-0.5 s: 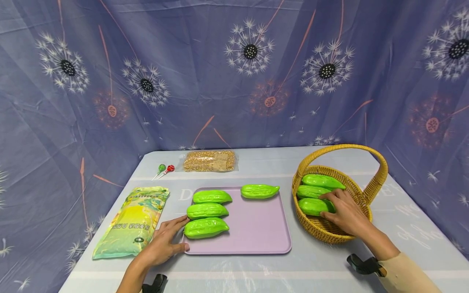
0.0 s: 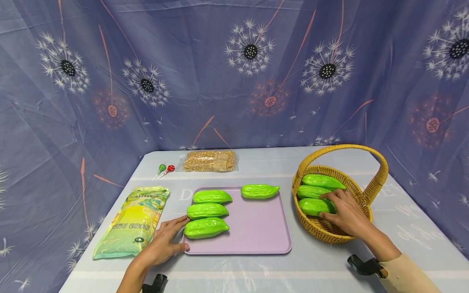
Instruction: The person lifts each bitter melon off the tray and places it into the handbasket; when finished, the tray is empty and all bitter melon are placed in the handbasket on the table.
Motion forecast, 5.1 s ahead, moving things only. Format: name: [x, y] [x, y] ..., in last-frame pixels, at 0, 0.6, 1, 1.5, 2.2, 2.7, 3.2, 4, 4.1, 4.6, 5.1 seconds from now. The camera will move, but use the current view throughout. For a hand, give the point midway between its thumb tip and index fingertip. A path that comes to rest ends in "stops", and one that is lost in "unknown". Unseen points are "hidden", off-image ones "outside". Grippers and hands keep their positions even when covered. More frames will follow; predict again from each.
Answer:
right hand: [323, 208] [324, 203] [322, 201] [309, 203] [285, 206] [268, 206] [261, 202] [256, 193] stops

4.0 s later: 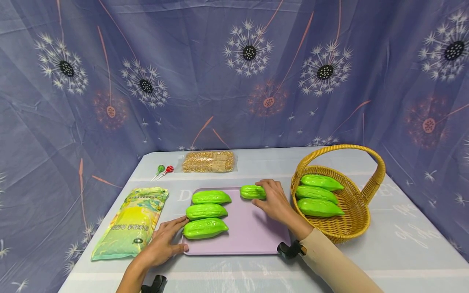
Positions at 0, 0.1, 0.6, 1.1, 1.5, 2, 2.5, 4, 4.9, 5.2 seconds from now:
green bitter melon: [258, 192] [258, 192] [258, 192] [258, 192] [258, 192] [256, 192] [255, 199] [259, 212] [288, 204] [300, 205]
right hand: [255, 193] [255, 193] [254, 191] [255, 193] [255, 192] [256, 192] [254, 199] [261, 213] [290, 205] [304, 206]

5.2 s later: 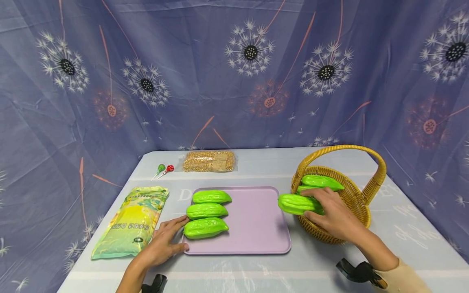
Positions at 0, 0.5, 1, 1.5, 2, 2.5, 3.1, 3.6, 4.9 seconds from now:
green bitter melon: [301, 205] [321, 210] [331, 218] [331, 223] stops
right hand: [305, 206] [325, 211] [335, 219] [334, 224] [332, 226] [332, 227] [332, 224] [331, 224] [289, 215]

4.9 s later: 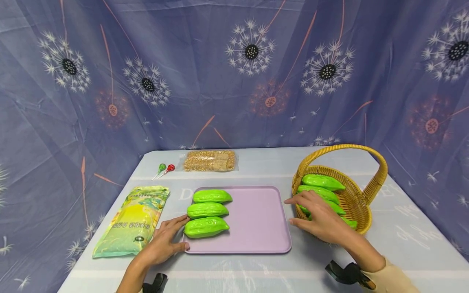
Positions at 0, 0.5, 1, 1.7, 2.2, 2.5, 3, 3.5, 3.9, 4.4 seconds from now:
green bitter melon: [206, 227] [206, 227] [206, 227] [206, 227] [205, 228] [206, 228] [206, 228] [217, 223] [232, 216] [253, 212]
right hand: [289, 214] [262, 218] [239, 222] [214, 229] [207, 229] [205, 229] [208, 229] [219, 225] [235, 219] [258, 216]

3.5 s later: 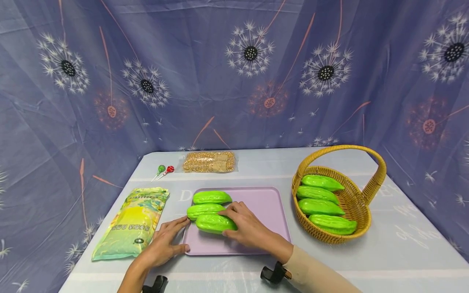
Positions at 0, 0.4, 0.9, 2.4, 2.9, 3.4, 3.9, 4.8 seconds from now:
green bitter melon: [218, 224] [233, 217] [254, 212] [330, 202] [340, 201] [346, 200] stops
right hand: [220, 226] [235, 220] [259, 217] [338, 207] [349, 205] [353, 203] stops

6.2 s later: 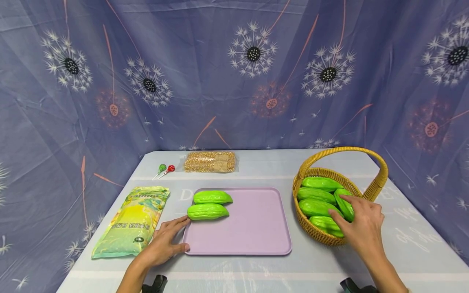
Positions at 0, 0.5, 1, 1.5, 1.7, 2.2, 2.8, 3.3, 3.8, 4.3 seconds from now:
right hand: [339, 207] [310, 207] [283, 209] [258, 211] [249, 214] [232, 215] [216, 215] [212, 214] stops

